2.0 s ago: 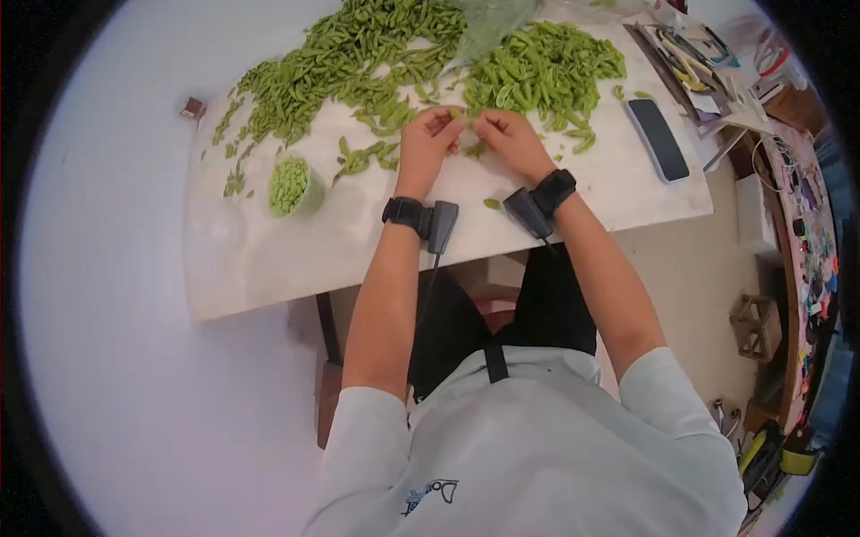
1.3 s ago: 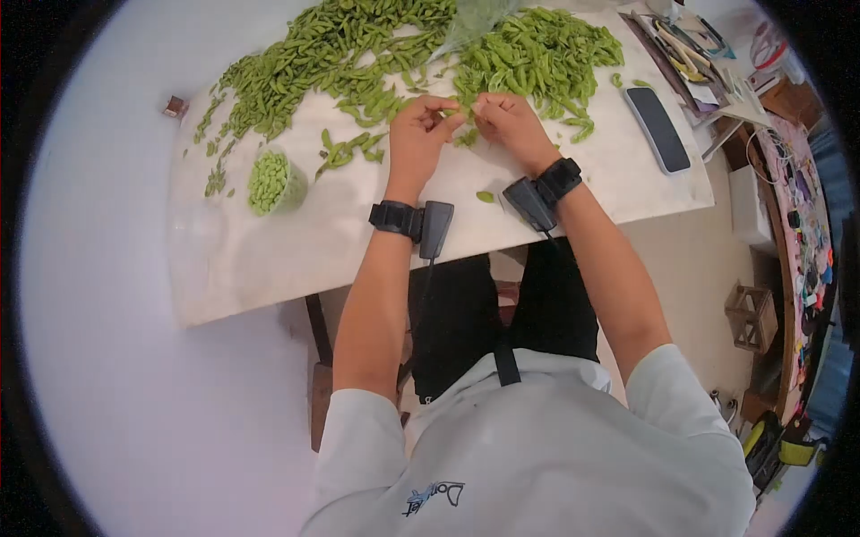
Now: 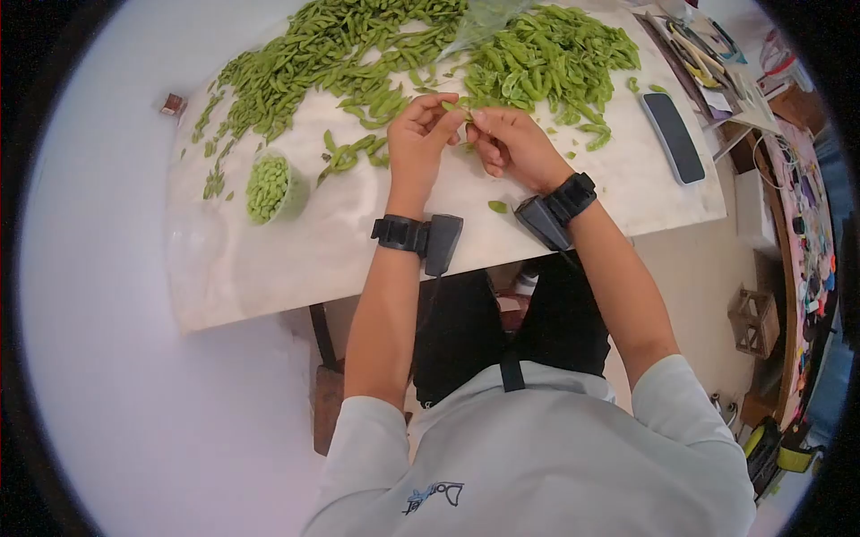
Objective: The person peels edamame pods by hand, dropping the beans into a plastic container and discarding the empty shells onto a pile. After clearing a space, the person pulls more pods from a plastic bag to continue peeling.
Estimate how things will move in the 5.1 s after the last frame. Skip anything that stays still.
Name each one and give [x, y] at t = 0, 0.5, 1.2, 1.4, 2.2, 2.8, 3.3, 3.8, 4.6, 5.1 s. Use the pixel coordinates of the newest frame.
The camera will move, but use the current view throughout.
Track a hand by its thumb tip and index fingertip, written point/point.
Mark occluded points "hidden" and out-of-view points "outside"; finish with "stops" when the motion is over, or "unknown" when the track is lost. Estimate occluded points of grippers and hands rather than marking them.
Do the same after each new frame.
green edamame pod: [458, 109] [469, 110] [477, 116] [477, 110] [475, 115] [471, 118] [470, 120] [469, 125] [472, 119] [481, 116]
left hand: [461, 115]/[455, 97] [469, 121]/[463, 98] [470, 127]/[462, 112] [443, 108]/[434, 104] [459, 112]/[465, 109] [472, 124]/[468, 122] [466, 119]/[461, 133] [463, 115]/[459, 132] [451, 110]/[453, 122] [472, 123]/[467, 116]
right hand: [477, 112]/[480, 142] [488, 108]/[498, 143] [493, 105]/[501, 138] [495, 104]/[503, 138] [490, 109]/[492, 144] [482, 115]/[486, 142] [477, 122]/[485, 147] [474, 128]/[480, 148] [475, 130]/[478, 150] [482, 118]/[479, 137]

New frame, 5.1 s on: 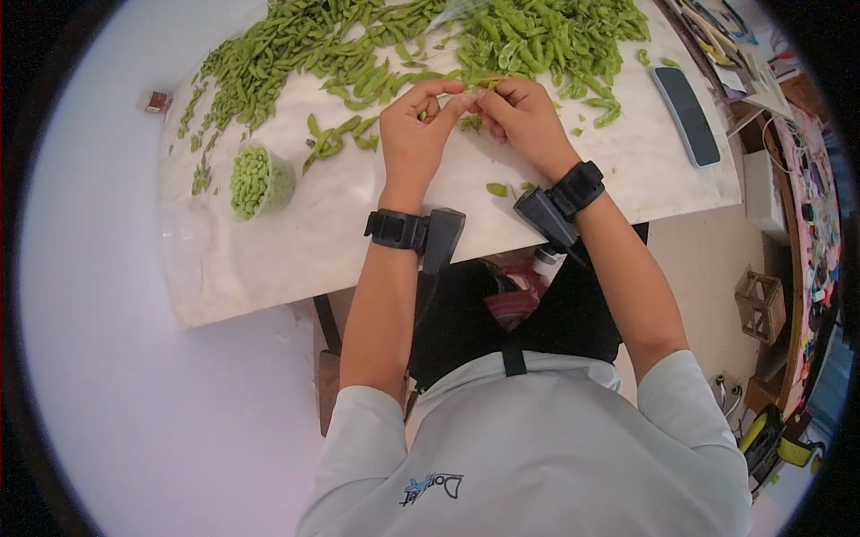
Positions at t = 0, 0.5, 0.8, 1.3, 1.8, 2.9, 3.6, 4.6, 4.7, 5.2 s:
green edamame pod: [474, 91] [534, 59] hidden hidden hidden hidden hidden hidden hidden hidden
green edamame pod: hidden hidden hidden hidden hidden [390, 40] [450, 86] [454, 118] [453, 121] [436, 88]
left hand: [465, 99]/[459, 92] [387, 84]/[401, 109] [246, 131]/[261, 134] [222, 160]/[218, 142] [380, 25]/[376, 20] [385, 47]/[393, 36] [446, 107]/[445, 105] [451, 124]/[447, 122] [455, 125]/[448, 121] [438, 96]/[432, 89]
right hand: [476, 94]/[473, 114] [533, 49]/[508, 45] [515, 62]/[493, 69] [496, 75]/[484, 80] [507, 78]/[493, 103] [487, 83]/[481, 98] [481, 96]/[468, 87] [469, 114]/[486, 129] [470, 114]/[487, 128] [449, 87]/[467, 109]

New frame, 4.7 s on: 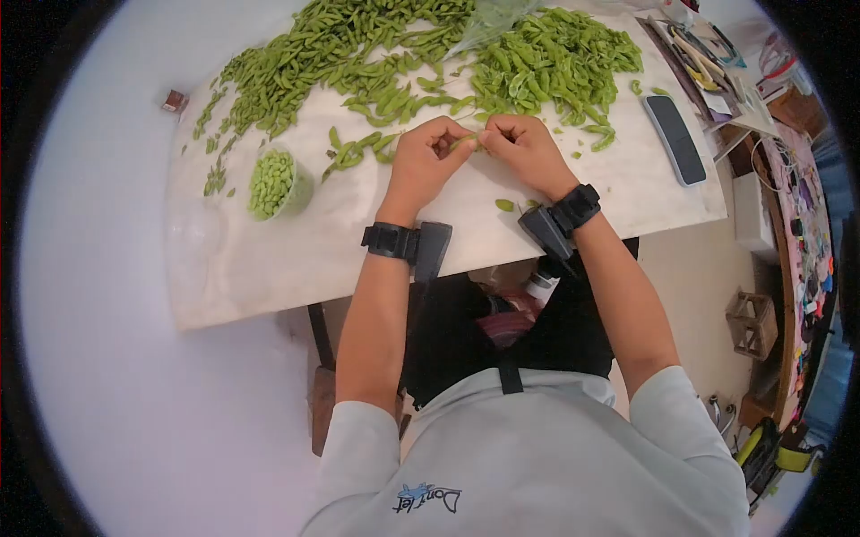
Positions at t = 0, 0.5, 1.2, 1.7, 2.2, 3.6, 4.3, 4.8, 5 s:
green edamame pod: [469, 141] [457, 110] [454, 112] [443, 101] [454, 112] [449, 121] [449, 113] stops
left hand: [471, 144]/[465, 141] [458, 118]/[453, 110] [461, 119]/[455, 101] [433, 104]/[432, 95] [456, 120]/[454, 114] [439, 111]/[445, 114] [442, 115]/[435, 101] [424, 109]/[427, 104] [436, 111]/[439, 102]
right hand: [485, 135]/[499, 148] [470, 109]/[484, 130] [518, 65]/[513, 83] [461, 107]/[461, 117] [465, 105]/[462, 116] [454, 125]/[453, 146] [459, 116]/[474, 149] [454, 116]/[458, 136] [452, 122]/[458, 139]

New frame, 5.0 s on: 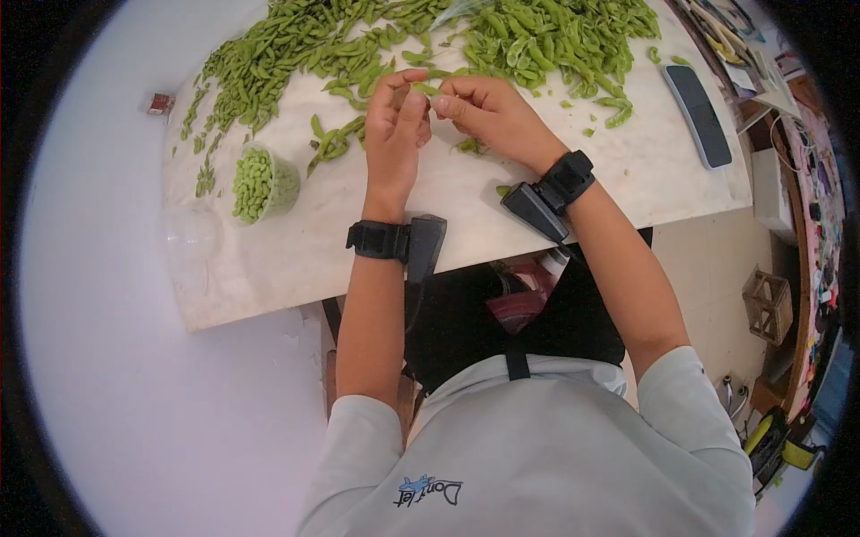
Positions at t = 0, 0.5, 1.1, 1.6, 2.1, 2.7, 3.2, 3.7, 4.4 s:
green edamame pod: [426, 90] [427, 106] [431, 96] [432, 105] [434, 108] [437, 108] [429, 96] [427, 102] [425, 107]
left hand: [417, 92]/[421, 80] [412, 88]/[416, 97] [421, 90]/[426, 99] [427, 92]/[422, 114] [423, 90]/[429, 103] [427, 92]/[425, 113] [424, 94]/[426, 110] [414, 101]/[415, 102] [412, 101]/[414, 92]

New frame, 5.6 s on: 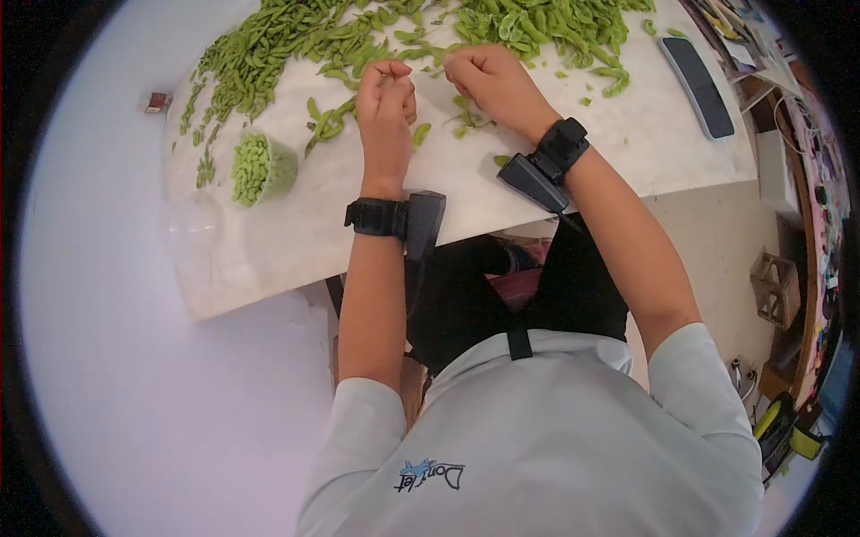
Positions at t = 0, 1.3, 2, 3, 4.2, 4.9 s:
green edamame pod: hidden hidden hidden hidden [429, 18] [434, 46]
left hand: [404, 77]/[404, 72] [434, 81]/[441, 77] [388, 73]/[393, 92] [271, 68]/[270, 64] [435, 29]/[428, 12] [436, 52]/[425, 40]
right hand: [448, 64]/[467, 85] [443, 84]/[473, 100] [507, 7]/[494, 13] [494, 35]/[477, 30] [473, 34]/[467, 45] [455, 52]/[466, 68]

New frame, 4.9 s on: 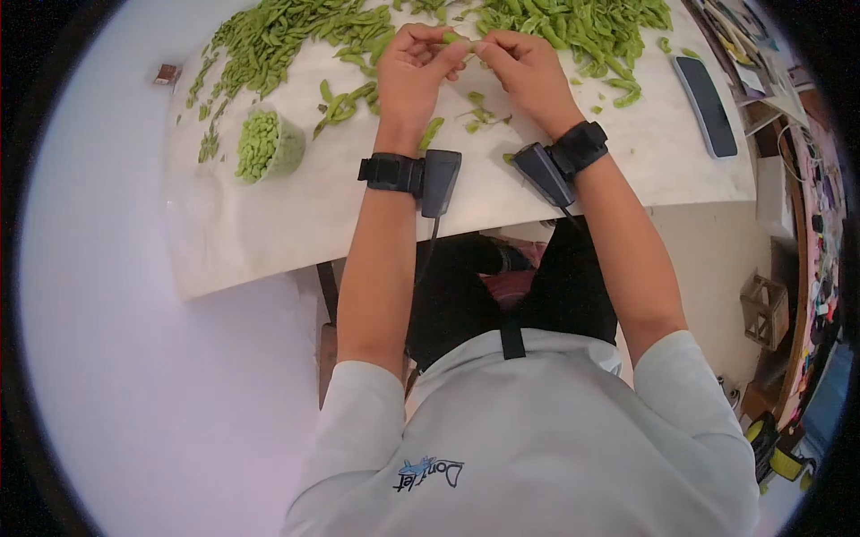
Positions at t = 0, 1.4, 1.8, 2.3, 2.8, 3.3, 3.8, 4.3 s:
green edamame pod: [458, 40] [473, 53] [476, 55] [466, 51] [470, 52] [478, 49] [466, 46] [471, 49]
left hand: [460, 46]/[449, 34] [481, 65]/[464, 55] [479, 70]/[472, 63] [476, 58]/[468, 45] [485, 66]/[474, 47] [487, 61]/[473, 40] [457, 41]/[459, 36] [461, 40]/[460, 37]
right hand: [479, 48]/[487, 65] [487, 49]/[505, 69] [487, 54]/[486, 74] [484, 49]/[490, 73] [486, 48]/[499, 73] [495, 38]/[500, 67] [474, 41]/[471, 45] [477, 47]/[473, 52]

